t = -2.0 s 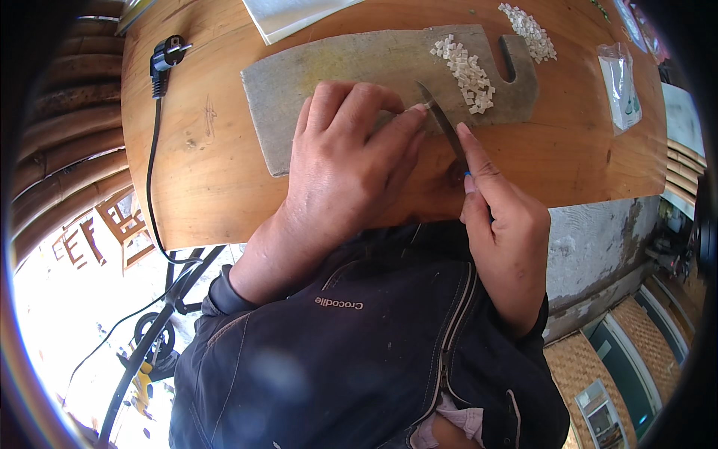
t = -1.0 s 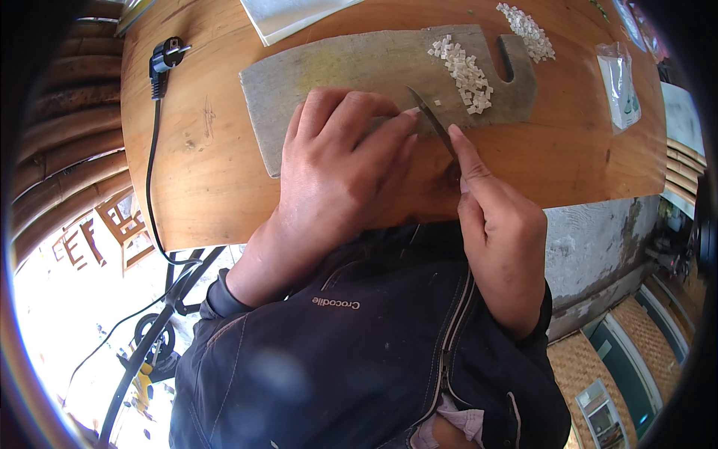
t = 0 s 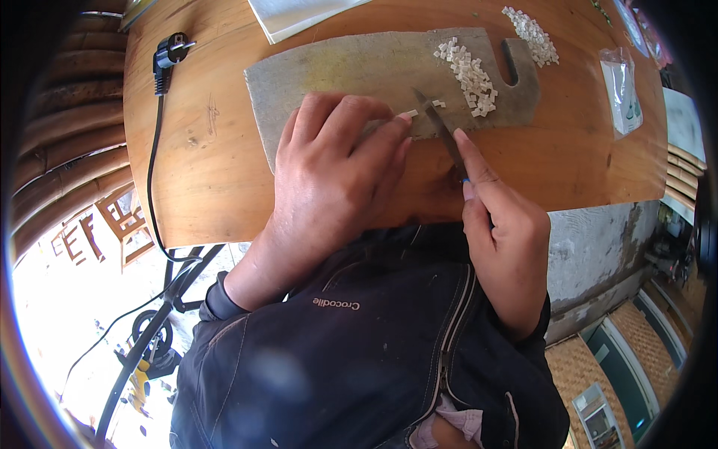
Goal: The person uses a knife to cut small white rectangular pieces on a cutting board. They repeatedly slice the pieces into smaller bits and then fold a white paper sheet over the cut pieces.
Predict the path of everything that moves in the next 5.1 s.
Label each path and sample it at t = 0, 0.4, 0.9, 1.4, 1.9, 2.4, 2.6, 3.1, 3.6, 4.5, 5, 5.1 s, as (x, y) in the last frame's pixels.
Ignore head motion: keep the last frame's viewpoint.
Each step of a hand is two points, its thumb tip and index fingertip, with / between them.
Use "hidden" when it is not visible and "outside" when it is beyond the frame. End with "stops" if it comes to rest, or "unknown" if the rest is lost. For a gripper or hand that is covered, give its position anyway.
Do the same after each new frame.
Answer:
knife with blue handle: (451, 146) (441, 149) (449, 150) (439, 152) (436, 152) (452, 146) (416, 148) (502, 133) (504, 121) (505, 124) stops
white paper sheet: (302, 11) (302, 11) (302, 11) (302, 11) (302, 11) (302, 11) (302, 11) (302, 11) (302, 11) outside stops
right hand: (474, 197)/(457, 134) (466, 201)/(445, 140) (472, 201)/(455, 139) (467, 204)/(442, 141) (467, 205)/(440, 143) (477, 201)/(457, 136) (438, 204)/(426, 137) (511, 158)/(507, 108) (510, 150)/(512, 101) (506, 152)/(518, 101) stops

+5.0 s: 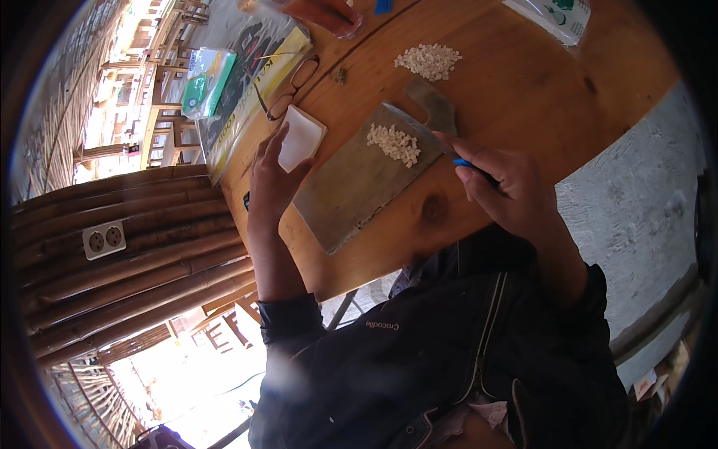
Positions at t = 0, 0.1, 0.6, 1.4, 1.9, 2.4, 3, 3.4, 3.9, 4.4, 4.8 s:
knife with blue handle: (445, 150) (447, 149) (449, 147) (451, 142) (355, 149) (334, 150) (315, 190) stops
white paper sheet: (301, 137) (301, 136) (302, 135) (282, 130) (263, 137) (235, 167) (286, 194) (290, 198) (306, 189) (311, 187) (324, 199)
left hand: (312, 162)/(286, 123) (311, 162)/(286, 123) (309, 163)/(294, 129) (267, 142)/(270, 145) (253, 154)/(263, 154) (217, 192)/(225, 175) (247, 207)/(258, 191) (261, 201)/(257, 185) (254, 208)/(291, 159) (266, 220)/(302, 160) (309, 265)/(306, 159)
right hand: (461, 173)/(438, 134) (462, 172)/(439, 133) (464, 169)/(442, 131) (461, 161)/(445, 127) (356, 158)/(352, 153) (345, 176)/(334, 151) (306, 207)/(310, 199) (340, 218)/(311, 203) (354, 225)/(320, 209) (349, 224)/(334, 207) (353, 190)/(352, 178)

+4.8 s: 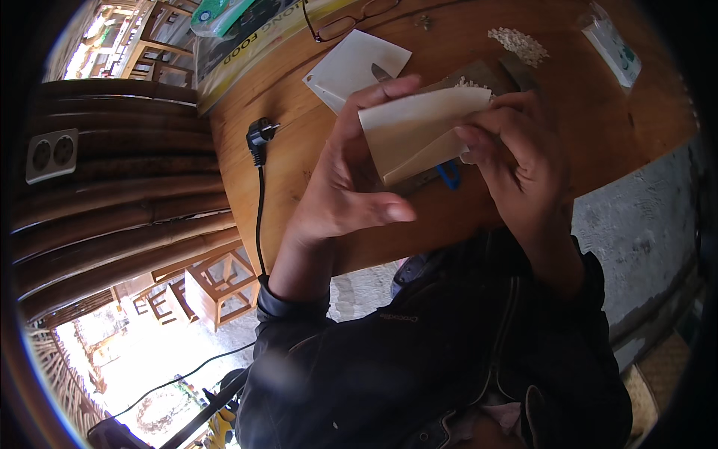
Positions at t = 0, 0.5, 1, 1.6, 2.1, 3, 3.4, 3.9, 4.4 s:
white paper sheet: (421, 132) (412, 117) (425, 125) (428, 130) (444, 143) (460, 164) (451, 164) (438, 172) (417, 138)
left hand: (415, 212)/(406, 79) (394, 124)/(389, 80) (427, 164)/(410, 103) (411, 139)/(416, 113) (419, 152)/(434, 123) (449, 172)/(443, 139) (442, 158)/(435, 147) (445, 166)/(443, 133) (426, 148)/(420, 114)
right hand: (454, 134)/(459, 119) (445, 164)/(437, 100) (448, 149)/(456, 74) (446, 134)/(467, 67) (464, 124)/(464, 120) (444, 136)/(460, 137) (436, 157)/(445, 136) (438, 152)/(428, 127) (432, 147)/(435, 128)

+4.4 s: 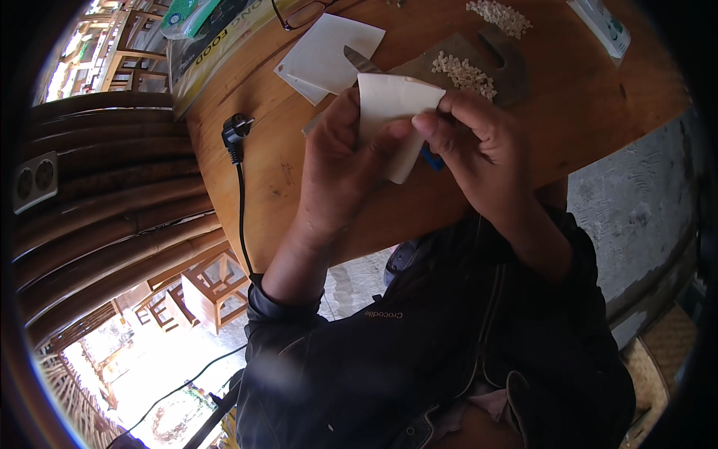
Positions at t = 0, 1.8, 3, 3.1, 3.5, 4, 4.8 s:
knife with blue handle: (366, 65) (366, 65) (366, 65) (366, 65) (366, 65) (366, 65) (395, 102)
white paper sheet: (395, 119) (365, 109) (444, 109) (446, 108) (485, 89) (427, 100) (331, 96)
white paper half-sheet: hidden hidden (376, 123) (375, 122) (292, 107) (309, 48) (309, 48)
left hand: (406, 129)/(397, 93) (341, 89)/(369, 85) (393, 118)/(395, 94) (391, 119)/(396, 94) (303, 94)/(292, 80) (357, 71)/(348, 57) (317, 86)/(320, 74)
right hand: (412, 127)/(414, 107) (387, 168)/(386, 101) (436, 105)/(416, 89) (439, 105)/(417, 89) (488, 75)/(469, 59) (428, 101)/(415, 64) (416, 123)/(414, 95)

